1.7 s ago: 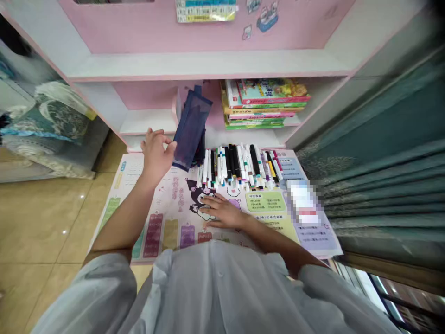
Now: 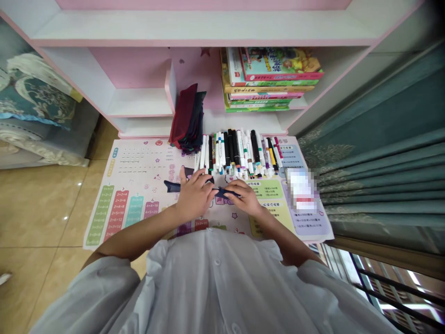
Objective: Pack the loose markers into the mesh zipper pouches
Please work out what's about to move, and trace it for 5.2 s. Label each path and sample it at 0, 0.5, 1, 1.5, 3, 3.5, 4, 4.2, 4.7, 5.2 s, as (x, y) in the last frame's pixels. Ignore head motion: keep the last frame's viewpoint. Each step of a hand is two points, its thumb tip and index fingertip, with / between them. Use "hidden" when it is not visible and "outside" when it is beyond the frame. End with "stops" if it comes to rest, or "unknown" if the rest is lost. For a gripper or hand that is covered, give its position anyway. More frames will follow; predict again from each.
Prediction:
left hand: (215, 190)/(214, 192) (226, 189)/(221, 192) (221, 189)/(219, 193) (217, 189)/(216, 194) (209, 190)/(207, 195) (204, 189)/(202, 195) (197, 188)/(196, 193) (193, 187)/(191, 192) (186, 187)/(184, 192) (180, 186)/(178, 191)

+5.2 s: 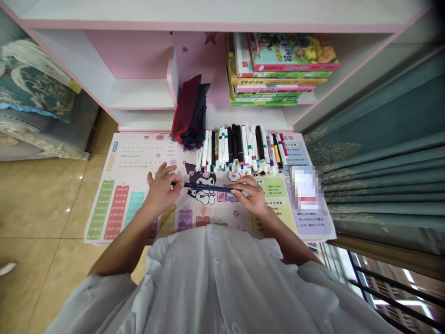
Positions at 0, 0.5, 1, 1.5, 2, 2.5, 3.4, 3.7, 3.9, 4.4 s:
navy mesh zipper pouch: (207, 186) (207, 187) (206, 187) (205, 188) (197, 202) (190, 202) (195, 193) stops
left hand: (181, 183)/(179, 187) (174, 181)/(172, 186) (170, 180)/(168, 185) (170, 181)/(167, 186) (199, 200)/(194, 202) (185, 193)/(184, 200) (188, 189)/(188, 197) stops
right hand: (232, 190)/(230, 190) (232, 190)/(231, 190) (232, 190)/(230, 190) (234, 190)/(231, 190) (226, 193)/(223, 192) (204, 192)/(211, 190) (220, 153)/(224, 159) (217, 148)/(226, 148) (215, 148)/(226, 147) (216, 157)/(221, 161)

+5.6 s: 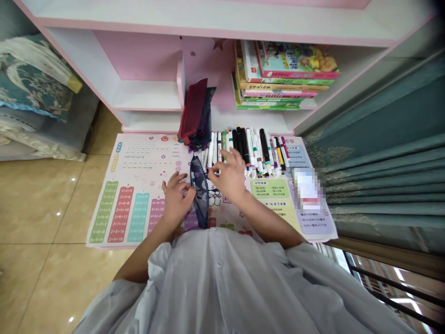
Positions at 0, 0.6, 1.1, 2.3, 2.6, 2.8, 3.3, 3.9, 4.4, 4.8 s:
white marker with dark print: hidden (219, 151) (219, 155) (194, 187) (195, 191) (195, 191) (195, 191) (195, 191) hidden hidden
white marker: hidden hidden hidden (210, 149) (210, 149) (210, 149) (210, 154) (204, 176) (196, 181) (196, 186)
right hand: (212, 168)/(212, 172) (216, 159)/(221, 157) (220, 166)/(222, 171) (196, 192)/(198, 193) (208, 159)/(212, 160) (206, 156)/(213, 150) (209, 155)/(215, 149) (210, 189)/(213, 193) (196, 193)/(200, 189) (199, 183)/(201, 185)

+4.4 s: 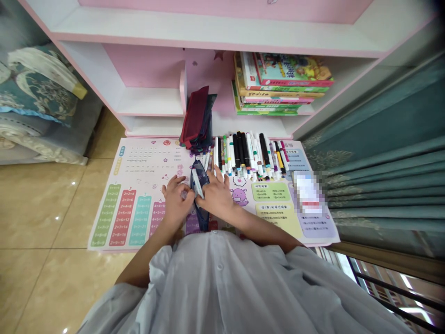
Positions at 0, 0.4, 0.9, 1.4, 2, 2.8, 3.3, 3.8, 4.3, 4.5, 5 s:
white marker: (216, 151) (216, 151) (216, 151) (216, 157) (204, 191) (200, 189) (200, 188) (200, 188) (200, 188) (200, 188) hidden
white marker with purple band: hidden hidden hidden hidden hidden (215, 158) (215, 158) (215, 158) (214, 161) (216, 163) (205, 190)
right hand: (198, 196)/(202, 192) (202, 186)/(203, 188) (213, 162)/(218, 158) (216, 164)/(218, 163) (209, 201)/(212, 204) (205, 186)/(208, 189) (212, 174)/(218, 174) (213, 173)/(217, 172) (216, 172)/(219, 175) (222, 178)/(225, 183) (213, 209)/(214, 211)

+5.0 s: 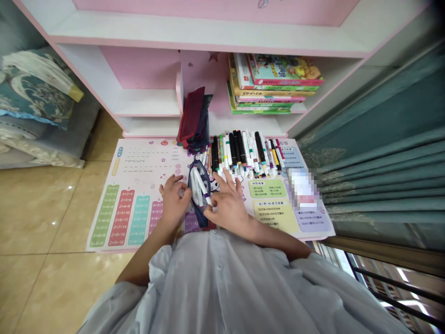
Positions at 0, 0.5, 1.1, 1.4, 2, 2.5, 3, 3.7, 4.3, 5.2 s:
slim patterned pen: hidden hidden (206, 158) (206, 158) (207, 159) (203, 180) (196, 182) (196, 187) hidden hidden
white marker with purple tip: hidden hidden hidden hidden hidden hidden hidden (204, 158) (204, 160) (197, 184)
right hand: (211, 206)/(212, 208) (200, 201)/(202, 202) (210, 160)/(211, 161) (204, 163)/(208, 155) (206, 162)/(210, 154) (207, 192)/(209, 195) (197, 197)/(199, 194) (206, 163)/(209, 164) (202, 161)/(206, 153) (201, 196)/(203, 198)

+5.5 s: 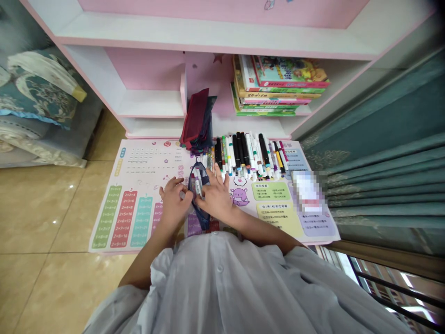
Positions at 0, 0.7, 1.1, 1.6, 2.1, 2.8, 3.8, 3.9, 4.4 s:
navy mesh zipper pouch: (200, 195) (202, 195) (201, 195) (201, 195) (201, 195) (201, 196) (191, 214) (191, 217) (216, 197)
slim yellow pen: hidden (212, 158) (212, 158) (212, 158) (211, 161) (202, 185) hidden hidden (221, 198)
left hand: (187, 193)/(188, 196) (187, 192)/(188, 196) (187, 192)/(188, 196) (188, 192)/(188, 196) (188, 193)/(188, 196) (187, 192)/(189, 193) (183, 203)/(192, 201) (186, 206)/(194, 205) (210, 208)/(208, 191)
right hand: (199, 197)/(202, 195) (213, 171)/(216, 173) (215, 171)/(212, 170) (214, 164)/(211, 154) (212, 167)/(211, 154) (206, 201)/(208, 202) (207, 200)/(206, 202) (206, 203)/(207, 206) (233, 202)/(234, 204)

